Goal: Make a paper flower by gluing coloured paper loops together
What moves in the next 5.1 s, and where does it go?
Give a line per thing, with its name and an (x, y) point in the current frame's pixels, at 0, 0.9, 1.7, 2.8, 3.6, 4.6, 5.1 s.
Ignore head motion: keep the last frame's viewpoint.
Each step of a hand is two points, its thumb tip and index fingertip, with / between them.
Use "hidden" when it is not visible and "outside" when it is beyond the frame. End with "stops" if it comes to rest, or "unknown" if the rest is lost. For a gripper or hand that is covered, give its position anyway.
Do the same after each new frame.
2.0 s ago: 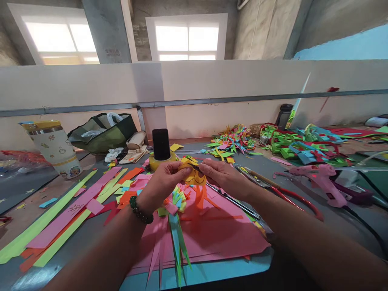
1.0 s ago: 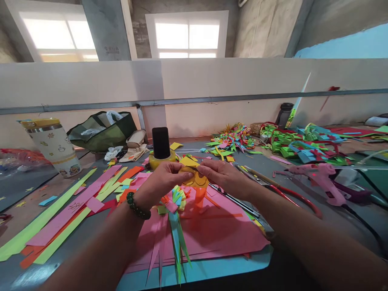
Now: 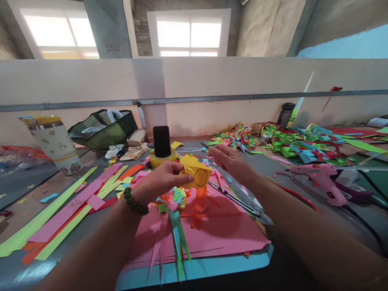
small dark thread snips: (206, 146) (249, 130) (211, 166) (196, 162) (199, 168) (199, 162) (199, 161)
yellow paper strip with round cut-outs: (196, 171) (224, 132) (200, 181) (174, 153) (178, 154) stops
left hand: (197, 178)/(189, 185) (197, 167)/(191, 159) (201, 178)/(200, 172) (176, 152)/(174, 149) (186, 154)/(185, 152) (191, 156)/(186, 152) (194, 156)/(189, 155)
right hand: (205, 151)/(207, 159) (225, 140)/(237, 143) (202, 178)/(195, 156) (199, 159)/(197, 179) (196, 159)/(195, 184) (197, 158)/(200, 179) (198, 159)/(203, 179)

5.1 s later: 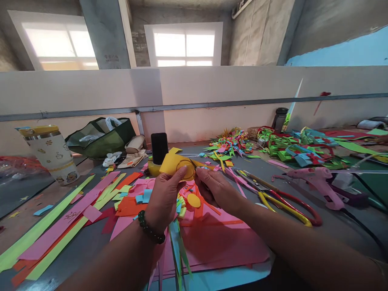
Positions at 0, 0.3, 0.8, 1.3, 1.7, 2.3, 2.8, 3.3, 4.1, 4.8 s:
small dark thread snips: (196, 169) (196, 168) (197, 166) (196, 168) (198, 171) (198, 172) (200, 177) (201, 180) (199, 180) (207, 172)
yellow paper strip with round cut-outs: (177, 165) (177, 164) (180, 165) (178, 165) (179, 165) (181, 165) (185, 170) (190, 170) (193, 171) (186, 168)
left hand: (192, 164)/(187, 162) (191, 166)/(189, 165) (194, 167)/(192, 163) (190, 166)/(190, 163) (193, 167)/(193, 164) (196, 170)/(196, 166) (199, 179)/(202, 176) (200, 181)/(205, 179) (203, 184)/(205, 185) (194, 177)/(194, 178)
right hand: (195, 166)/(201, 187) (196, 167)/(203, 187) (199, 164)/(205, 185) (197, 167)/(205, 187) (198, 169)/(211, 186) (199, 171)/(212, 188) (200, 176)/(218, 192) (202, 179)/(219, 194) (199, 179)/(218, 195) (209, 172)/(219, 192)

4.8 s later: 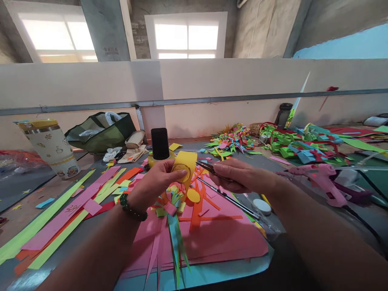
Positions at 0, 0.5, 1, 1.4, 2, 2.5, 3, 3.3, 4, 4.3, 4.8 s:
small dark thread snips: (207, 167) (203, 176) (202, 177) (199, 176) stops
yellow paper strip with round cut-outs: (186, 162) (196, 166) (195, 166) (194, 166) (192, 172) (200, 193) (191, 182) (195, 191) (193, 173) stops
left hand: (193, 172)/(193, 173) (197, 175)/(193, 182) (197, 176)/(189, 184) (201, 178)/(197, 185) (199, 187)/(200, 193) (200, 185)/(198, 188) (196, 181)/(193, 177) (196, 187)/(195, 177) (199, 182)/(195, 167) (199, 178)/(193, 162) (199, 180)/(194, 162)
right hand: (209, 167)/(219, 188) (202, 174)/(216, 190) (202, 174)/(217, 191) (199, 175)/(213, 193) (197, 180)/(213, 195) (198, 179)/(213, 194) (200, 178)/(215, 192) (199, 179)/(214, 194) (199, 179)/(214, 193) (198, 177)/(214, 192) (197, 176)/(213, 194)

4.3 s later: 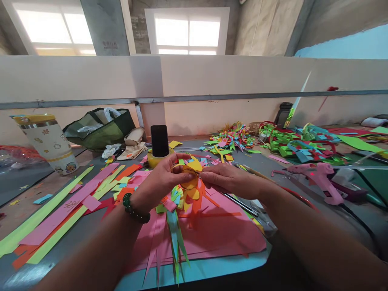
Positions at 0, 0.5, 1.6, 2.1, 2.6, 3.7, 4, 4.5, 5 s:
small dark thread snips: (198, 174) (199, 175) (199, 177) (204, 156) (216, 144) (198, 178) (201, 175) (208, 155) (211, 153)
yellow paper strip with round cut-outs: (193, 170) (193, 173) (193, 172) (192, 173) (198, 165) (246, 162) stops
yellow paper circle: (194, 194) (194, 194) (194, 194) (194, 194) (194, 194) (194, 194) (194, 194) (195, 179) (197, 175)
yellow paper circle: hidden hidden hidden hidden (179, 167) (170, 161) (175, 165) (184, 172) (192, 173)
left hand: (200, 175)/(194, 159) (199, 176)/(194, 159) (202, 184)/(197, 160) (199, 182)/(194, 157) (190, 165)/(188, 154) (176, 156)/(170, 158) (180, 159)/(175, 161) (187, 166)/(183, 166) (200, 176)/(202, 167)
right hand: (198, 174)/(214, 189) (197, 173)/(213, 191) (197, 178)/(213, 192) (206, 155)/(215, 172) (203, 157)/(211, 153) (194, 193)/(196, 185) (196, 190)/(197, 181) (198, 175)/(205, 166) (195, 173)/(206, 164)

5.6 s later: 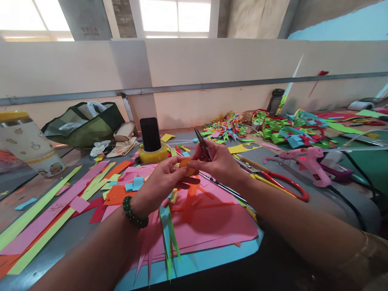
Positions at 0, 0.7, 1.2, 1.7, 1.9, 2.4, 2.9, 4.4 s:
small dark thread snips: (202, 145) (201, 147) (197, 150) (198, 153) (197, 159) (195, 158) (196, 154) (199, 144)
yellow paper circle: (187, 167) (187, 167) (187, 170) (187, 175) (188, 178) (187, 177) (187, 177) (186, 164)
yellow paper circle: (186, 166) (186, 166) (186, 170) (187, 174) (188, 177) (187, 176) (187, 177) (187, 164)
left hand: (193, 166)/(193, 161) (193, 165)/(188, 169) (196, 168)/(188, 170) (189, 166)/(190, 171) (192, 169)/(192, 178) (194, 172)/(187, 180) (197, 172)/(189, 177) (191, 167)/(188, 170)
right hand: (185, 165)/(198, 157) (186, 165)/(197, 158) (191, 169)/(192, 166) (194, 170)/(194, 170) (193, 175)/(194, 175) (191, 178)/(193, 176) (187, 169)/(190, 171) (189, 162)/(192, 160)

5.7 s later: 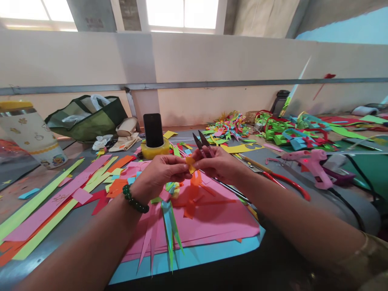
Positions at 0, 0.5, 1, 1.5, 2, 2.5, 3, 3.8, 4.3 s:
small dark thread snips: (202, 144) (204, 148) (204, 153) (202, 150) (199, 151) (199, 153) (199, 153) (203, 151) (204, 149)
yellow paper circle: (191, 164) (191, 169) (192, 171) (191, 171) (191, 173) (191, 174) (191, 174) (191, 172) (191, 169)
yellow paper circle: (190, 164) (190, 169) (191, 171) (190, 171) (190, 173) (191, 174) (191, 174) (190, 172) (191, 169)
left hand: (195, 166)/(191, 167) (194, 168)/(192, 170) (194, 169)/(193, 172) (195, 172)/(190, 173) (196, 172)/(191, 176) (194, 167)/(192, 177) (196, 172)/(192, 175) (199, 158)/(190, 174) (193, 160)/(191, 170)
right hand: (193, 167)/(195, 159) (194, 166)/(194, 165) (195, 168)/(194, 168) (193, 166)/(193, 167) (189, 170)/(192, 160) (190, 171)/(193, 163) (191, 171)/(193, 163) (190, 166)/(196, 162) (190, 163)/(196, 159)

